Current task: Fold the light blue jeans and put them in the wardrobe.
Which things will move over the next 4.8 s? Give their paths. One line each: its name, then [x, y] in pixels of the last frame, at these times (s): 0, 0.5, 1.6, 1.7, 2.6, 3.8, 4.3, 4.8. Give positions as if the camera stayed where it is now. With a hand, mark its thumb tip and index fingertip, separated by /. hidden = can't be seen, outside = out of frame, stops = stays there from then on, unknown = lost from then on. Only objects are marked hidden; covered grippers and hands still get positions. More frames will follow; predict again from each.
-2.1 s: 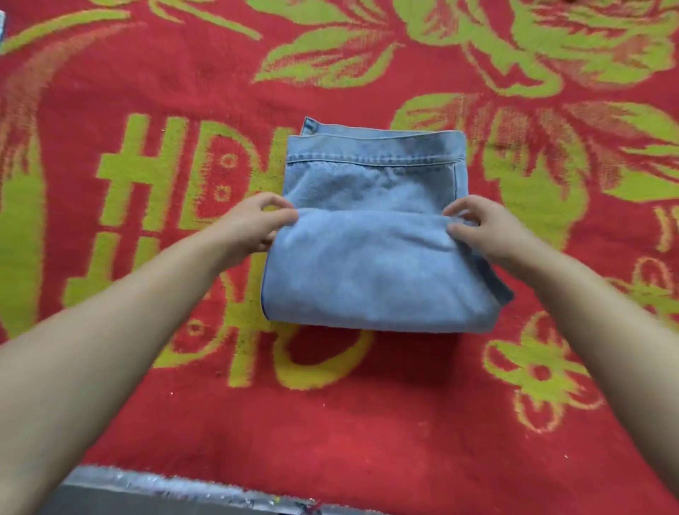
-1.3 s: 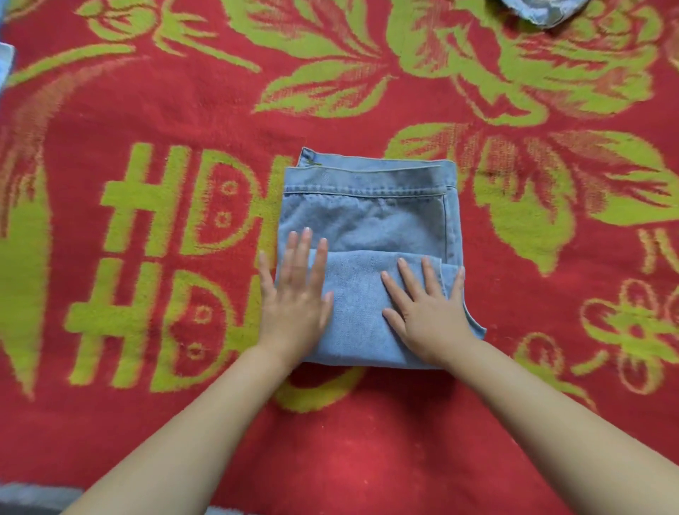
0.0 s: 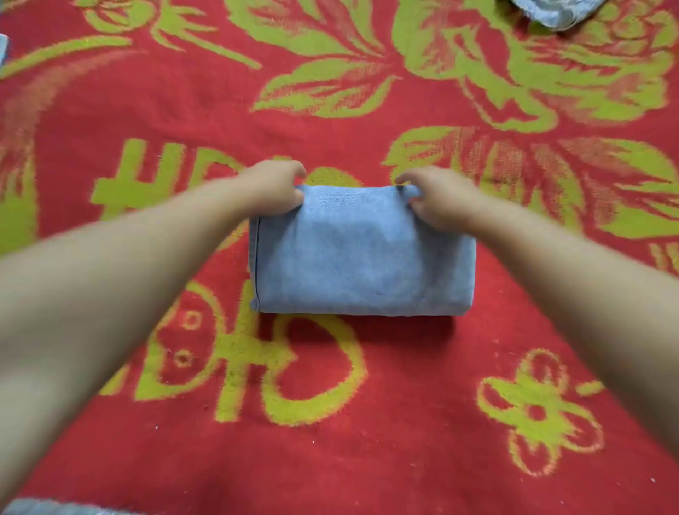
light blue jeans: [363, 250] [360, 253] outside hidden hidden outside outside outside
left hand: [298, 193]/[304, 177] [325, 229]/[309, 188] outside unknown
right hand: [412, 198]/[399, 180] [383, 249]/[393, 209] [188, 176]/outside unknown

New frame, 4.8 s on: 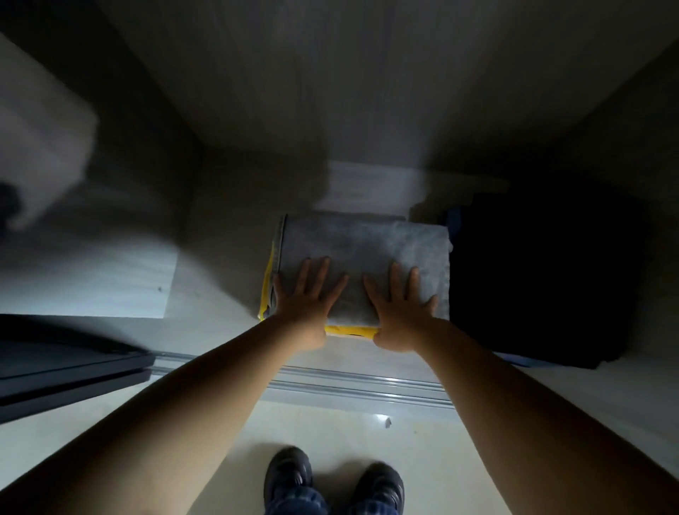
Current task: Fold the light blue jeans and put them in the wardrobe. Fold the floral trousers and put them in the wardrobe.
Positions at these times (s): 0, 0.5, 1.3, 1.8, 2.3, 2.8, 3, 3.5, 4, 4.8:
light blue jeans: [361, 270] [382, 277] hidden hidden hidden hidden hidden hidden hidden hidden
left hand: [320, 328]/[343, 271] [363, 311]/[362, 272] unknown
right hand: [376, 333]/[366, 275] [502, 315]/[487, 310] unknown

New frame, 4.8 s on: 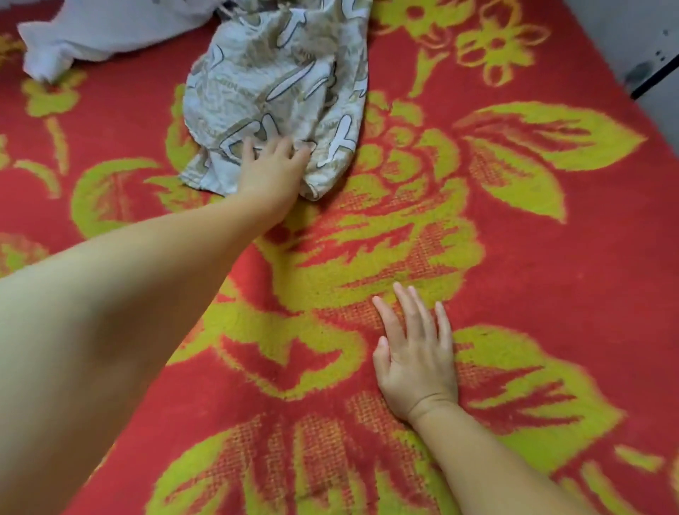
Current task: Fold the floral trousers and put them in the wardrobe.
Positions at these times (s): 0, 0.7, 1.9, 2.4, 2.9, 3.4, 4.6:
beige letter-print shirt: [284, 90] [127, 212] hidden hidden hidden hidden hidden
left hand: [282, 175]/[302, 140] [207, 480]/[249, 445] unknown
right hand: [380, 336]/[378, 296] [334, 467]/[344, 339] unknown

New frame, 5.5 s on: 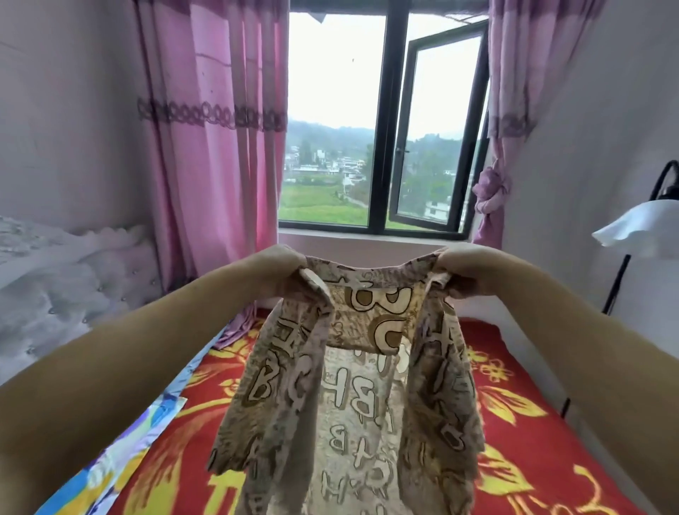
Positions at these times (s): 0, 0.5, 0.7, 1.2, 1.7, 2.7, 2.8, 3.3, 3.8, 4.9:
beige letter-print shirt: [355, 388] [346, 384] [340, 365] [339, 365] [337, 372] [341, 350] [338, 342] [340, 329] [316, 346] [295, 351]
left hand: [303, 274]/[309, 280] [275, 273]/[276, 285] [279, 246]/[286, 252] [288, 240]/[285, 245] [328, 239]/[326, 231] [360, 219]/[360, 220] [347, 212]/[350, 208] [343, 205]/[350, 205] [318, 200]/[328, 204] [284, 215]/[301, 214]
right hand: [441, 277]/[424, 280] [406, 276]/[408, 284] [395, 248]/[393, 253] [376, 248]/[373, 261] [324, 251]/[326, 247] [395, 316]/[388, 318] [414, 302]/[409, 304] [380, 287]/[369, 275] [311, 361]/[312, 334] [331, 349]/[334, 352]

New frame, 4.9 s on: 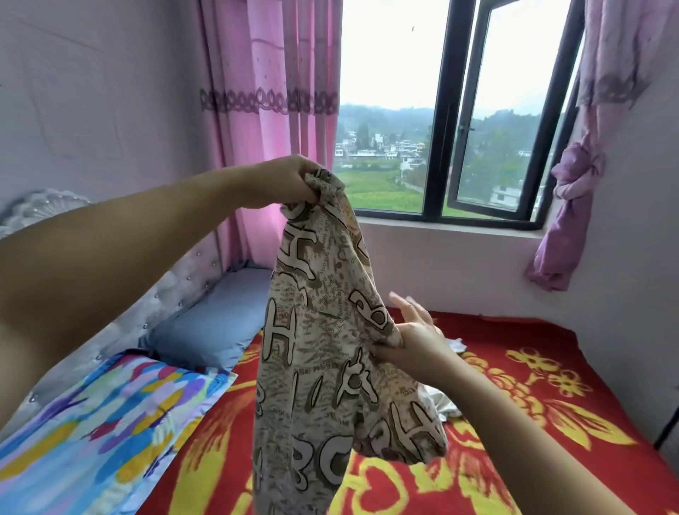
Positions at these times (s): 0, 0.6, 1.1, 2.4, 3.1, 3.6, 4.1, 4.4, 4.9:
beige letter-print shirt: [324, 350] [343, 350] [375, 277] outside outside outside outside outside outside
left hand: [316, 201]/[334, 199] [278, 239]/[301, 236] [311, 203]/[323, 197] outside [395, 511]/[383, 491] [396, 496]/[394, 499] outside outside outside
right hand: [364, 350]/[367, 354] [420, 347]/[436, 352] [469, 264]/[475, 266] outside [397, 437]/[399, 435] [409, 414]/[415, 416] [374, 482]/[372, 463] outside outside

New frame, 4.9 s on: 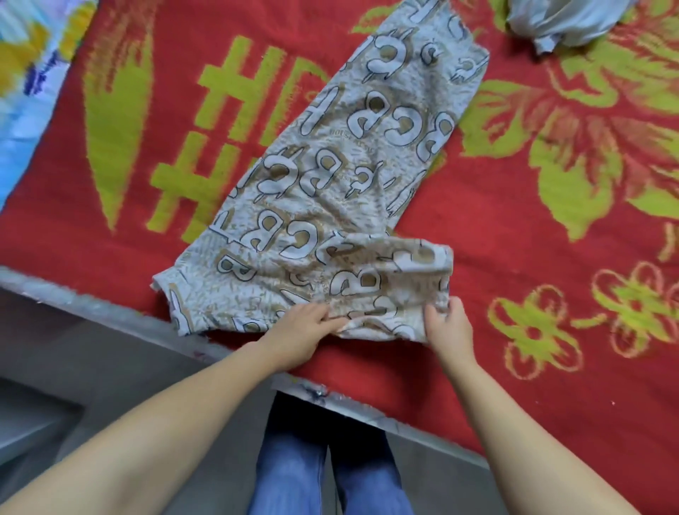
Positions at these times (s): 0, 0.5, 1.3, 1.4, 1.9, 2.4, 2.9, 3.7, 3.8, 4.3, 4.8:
beige letter-print shirt: [334, 196] [329, 192] [328, 184] [326, 181] [353, 149] [358, 147] [331, 214] [347, 195] stops
left hand: [316, 334]/[342, 321] [362, 282]/[371, 251] [194, 255]/[237, 274] [197, 260]/[237, 273] [280, 157]/[271, 159] [264, 211]/[301, 189] [256, 291]/[258, 296] [313, 242]/[312, 204] [312, 239]/[312, 200] [264, 250]/[317, 222] [297, 133]/[293, 132]
right hand: [429, 304]/[432, 310] [389, 261]/[387, 243] [281, 334]/[254, 293] [286, 321]/[255, 286] [354, 221]/[368, 215] [327, 259]/[320, 208] [346, 324]/[343, 321] [344, 269]/[357, 237] [339, 266]/[357, 233] [365, 273]/[347, 238] [407, 164]/[413, 162]

